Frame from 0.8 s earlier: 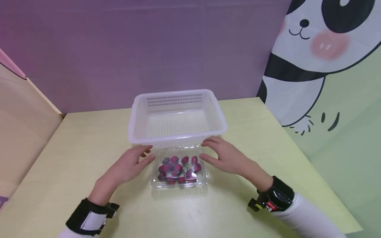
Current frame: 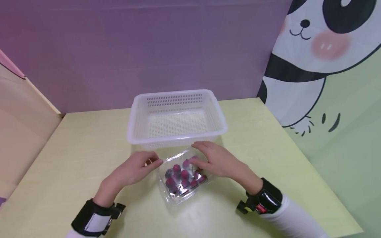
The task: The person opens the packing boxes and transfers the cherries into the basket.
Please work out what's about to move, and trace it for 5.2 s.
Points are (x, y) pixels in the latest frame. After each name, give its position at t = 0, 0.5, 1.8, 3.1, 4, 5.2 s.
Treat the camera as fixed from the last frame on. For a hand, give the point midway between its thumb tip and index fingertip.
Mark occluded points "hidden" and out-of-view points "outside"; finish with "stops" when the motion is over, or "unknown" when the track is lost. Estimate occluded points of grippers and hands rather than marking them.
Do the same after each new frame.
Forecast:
clear plastic clamshell box: (183, 176) (187, 178) (192, 178) (195, 174) stops
left hand: (163, 163) (165, 171) (173, 167) (173, 167) (174, 167) (171, 165)
right hand: (191, 152) (189, 155) (183, 156) (169, 184) (172, 178) (170, 180)

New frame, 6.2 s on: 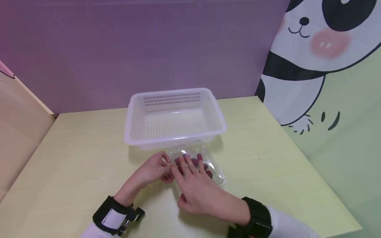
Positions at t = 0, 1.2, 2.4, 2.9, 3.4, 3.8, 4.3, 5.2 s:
clear plastic clamshell box: (195, 170) (187, 177) (183, 178) (185, 177) (186, 176) stops
left hand: (172, 166) (169, 168) (165, 160) (164, 160) (162, 159) (160, 158) (157, 157) (156, 156)
right hand: (177, 179) (174, 179) (205, 157) (216, 152) (222, 151) (226, 153) (231, 161) (226, 169)

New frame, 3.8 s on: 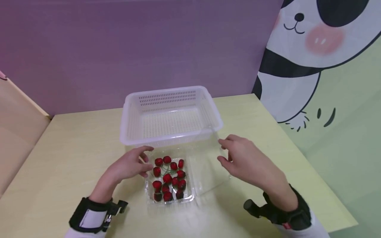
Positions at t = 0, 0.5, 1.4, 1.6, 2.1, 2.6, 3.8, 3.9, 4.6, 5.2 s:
right hand: (220, 152) (225, 159) (221, 167) (222, 168) (221, 167) (210, 156) (178, 181) stops

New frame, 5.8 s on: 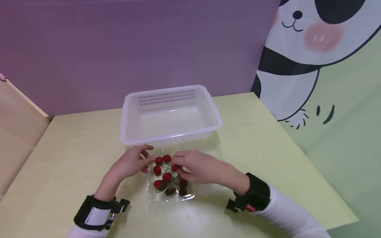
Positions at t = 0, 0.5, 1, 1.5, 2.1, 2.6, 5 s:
pair of red cherries: (169, 177) (170, 166) (172, 155) (176, 143) (182, 131) (185, 125) hidden
left hand: (155, 153) (155, 153) (156, 150) (162, 148) (163, 154) (170, 156) (184, 168)
right hand: (176, 171) (175, 164) (177, 155) (181, 142) (187, 131) (190, 125) unknown

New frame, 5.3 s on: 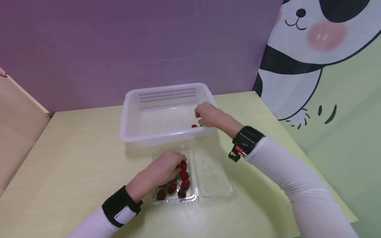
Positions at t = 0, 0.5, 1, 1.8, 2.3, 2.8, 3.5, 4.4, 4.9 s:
pair of red cherries: (184, 171) (184, 171) (182, 168) (173, 154) (169, 142) (163, 137) (156, 130) (142, 121) (139, 122)
left hand: (184, 167) (185, 166) (182, 162) (174, 148) (167, 137) (161, 130) (153, 122) (140, 114) (139, 115)
right hand: (200, 120) (199, 119) (196, 117) (189, 138) (185, 159) (177, 176) (176, 182) stops

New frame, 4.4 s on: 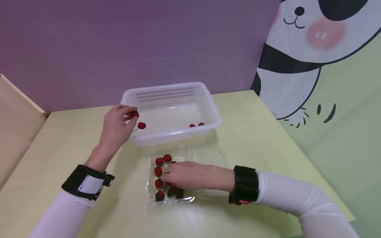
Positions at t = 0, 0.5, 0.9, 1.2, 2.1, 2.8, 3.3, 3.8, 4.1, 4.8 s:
pair of red cherries: (138, 120) (136, 122) (146, 131) stops
pair of red cherries: (164, 183) (164, 183) (163, 183) (163, 183) (164, 179) (164, 169) (170, 149) (178, 132) (182, 125) (193, 117)
left hand: (137, 114) (136, 115) (136, 116) (136, 116) (140, 120) (148, 128) (146, 132) (154, 142) (163, 155) (168, 178)
right hand: (171, 183) (171, 183) (171, 184) (171, 185) (172, 183) (171, 171) (176, 153) (182, 135) (187, 129) (196, 119)

